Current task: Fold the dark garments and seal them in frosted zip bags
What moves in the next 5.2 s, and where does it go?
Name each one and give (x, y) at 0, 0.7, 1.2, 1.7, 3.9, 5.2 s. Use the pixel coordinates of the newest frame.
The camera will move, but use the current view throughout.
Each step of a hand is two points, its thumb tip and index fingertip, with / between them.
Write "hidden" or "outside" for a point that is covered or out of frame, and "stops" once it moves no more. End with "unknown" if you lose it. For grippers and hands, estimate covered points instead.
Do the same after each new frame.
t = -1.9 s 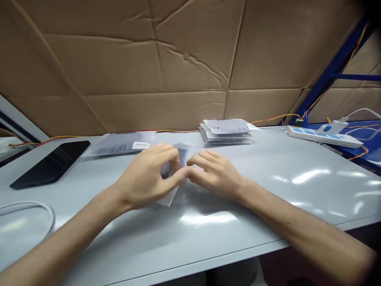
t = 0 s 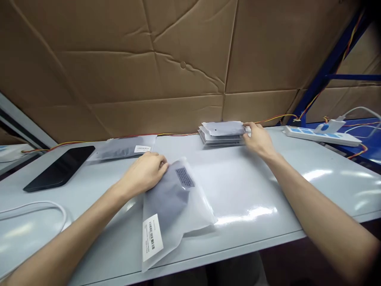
frosted zip bag with dark garment: (173, 207) (121, 141) (128, 142) (121, 143) stops
frosted zip bag with barcode label: (225, 128) (206, 136) (181, 158) (176, 169) (192, 196) (182, 183)
left hand: (169, 164)/(167, 169) (105, 121)/(100, 132) (133, 137)/(130, 136) (158, 140)/(157, 137) (204, 186)/(203, 169) (195, 177)/(192, 160)
right hand: (246, 134)/(244, 125) (218, 147)/(216, 144) (187, 179)/(193, 173) (184, 195)/(176, 181) unknown

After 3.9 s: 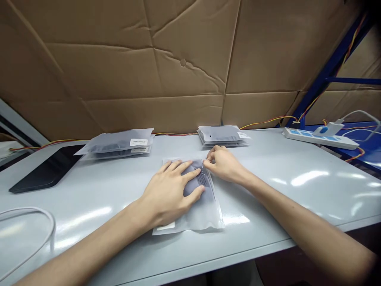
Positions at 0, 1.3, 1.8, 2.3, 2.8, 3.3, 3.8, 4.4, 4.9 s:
frosted zip bag with barcode label: (190, 199) (179, 186) (176, 183) (180, 184) (184, 186) (185, 184) (173, 186) (146, 195) (139, 198)
navy blue shorts: hidden hidden hidden hidden hidden (205, 165) (214, 161) (207, 166) (217, 165)
left hand: (203, 188)/(202, 171) (193, 179)/(191, 161) (191, 173)/(187, 159) (193, 177)/(187, 156) (198, 183)/(193, 156) (198, 184)/(192, 156) (191, 184)/(185, 162) (180, 166)/(170, 173) (193, 183)/(196, 176)

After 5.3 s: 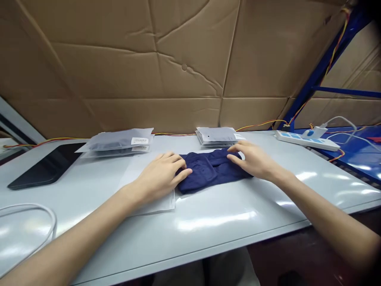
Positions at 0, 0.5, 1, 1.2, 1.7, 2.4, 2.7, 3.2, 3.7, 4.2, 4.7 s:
navy blue shorts: (213, 170) (211, 165) (194, 169) (194, 169) (196, 169) (203, 174) (203, 174) (203, 176) (202, 181) (198, 182) (200, 193)
left hand: (191, 170)/(186, 173) (213, 177)/(213, 173) (141, 171)/(138, 154) (159, 167)/(155, 152) (168, 165)/(167, 163) (168, 171)/(161, 187) (177, 182)/(166, 187) (186, 193)/(192, 184) (194, 206)/(196, 179) (192, 165)/(193, 159) (192, 172)/(189, 168)
right hand: (230, 155)/(229, 154) (223, 160)/(223, 157) (229, 157)/(228, 157) (231, 157)/(228, 158) (236, 161)/(234, 162) (246, 155)/(249, 163) (239, 159)/(236, 163) (236, 166)/(232, 166) (235, 170)/(231, 167) (222, 158)/(224, 156) (234, 166)/(230, 164)

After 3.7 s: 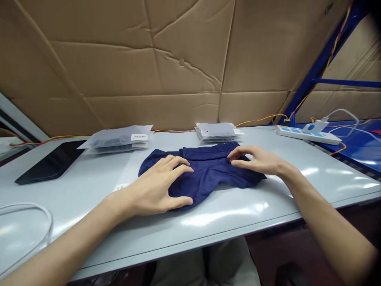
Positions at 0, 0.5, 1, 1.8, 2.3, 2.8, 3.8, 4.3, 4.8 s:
navy blue shorts: (199, 175) (197, 177) (198, 187) (202, 193) (199, 192) (199, 191) (197, 194) (194, 187) (194, 187)
left hand: (191, 198)/(194, 173) (190, 160)/(191, 154) (190, 167)/(187, 163) (185, 155)/(183, 153) (184, 157)/(182, 155) (185, 157)/(184, 154) (181, 152)/(179, 148) (183, 149)/(179, 150) (186, 157)/(183, 156)
right hand: (232, 164)/(228, 161) (220, 153)/(223, 151) (232, 160)/(228, 159) (226, 146)/(225, 147) (225, 151)/(223, 149) (224, 150)/(221, 147) (229, 145)/(228, 146) (233, 149)/(234, 151) (227, 147)/(231, 153)

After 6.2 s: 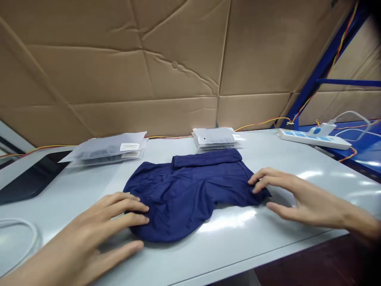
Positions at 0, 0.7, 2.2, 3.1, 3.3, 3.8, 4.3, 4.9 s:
navy blue shorts: (193, 189) (192, 171) (191, 173) (195, 170) (206, 168) (216, 166) (214, 166) (215, 169)
left hand: (135, 238)/(146, 225) (144, 168)/(141, 171) (152, 178)/(154, 178) (148, 147)/(145, 155) (181, 141)/(177, 147) (193, 169)/(193, 170) (180, 175)/(190, 171) (183, 176)/(186, 166)
right hand: (265, 200)/(255, 192) (241, 157)/(242, 158) (228, 160)/(228, 163) (233, 154)/(235, 152) (233, 154)/(234, 151) (234, 152)/(234, 147) (236, 152)/(231, 146) (235, 152)/(230, 145)

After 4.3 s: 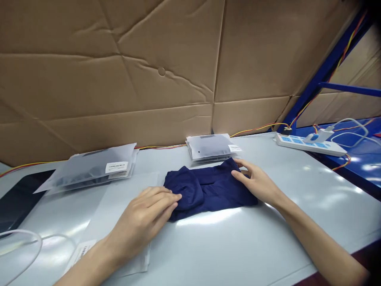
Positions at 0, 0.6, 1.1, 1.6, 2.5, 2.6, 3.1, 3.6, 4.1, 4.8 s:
frosted zip bag with barcode label: (116, 216) (116, 216) (116, 216) (116, 216) (116, 216) (116, 216) (117, 220) (143, 196) (151, 184) (159, 173)
navy blue shorts: (210, 189) (210, 190) (214, 186) (189, 196) (191, 211) (191, 213) (197, 208) (203, 211) (191, 209) (186, 208)
left hand: (173, 206)/(183, 201) (177, 200)/(180, 186) (172, 207)/(176, 205) (163, 195)/(166, 199) (169, 205)/(183, 193) (171, 205)/(186, 192) (165, 202)/(154, 203) (162, 201)/(171, 189) (169, 198)/(169, 201) (166, 194)/(169, 195)
right hand: (232, 170)/(227, 160) (232, 171)/(226, 160) (236, 162)/(229, 153) (178, 179)/(179, 169) (192, 191)/(187, 187) (192, 194)/(185, 189) (202, 189)/(197, 184) (199, 192)/(196, 185) (188, 198)/(177, 200) (186, 206)/(179, 207)

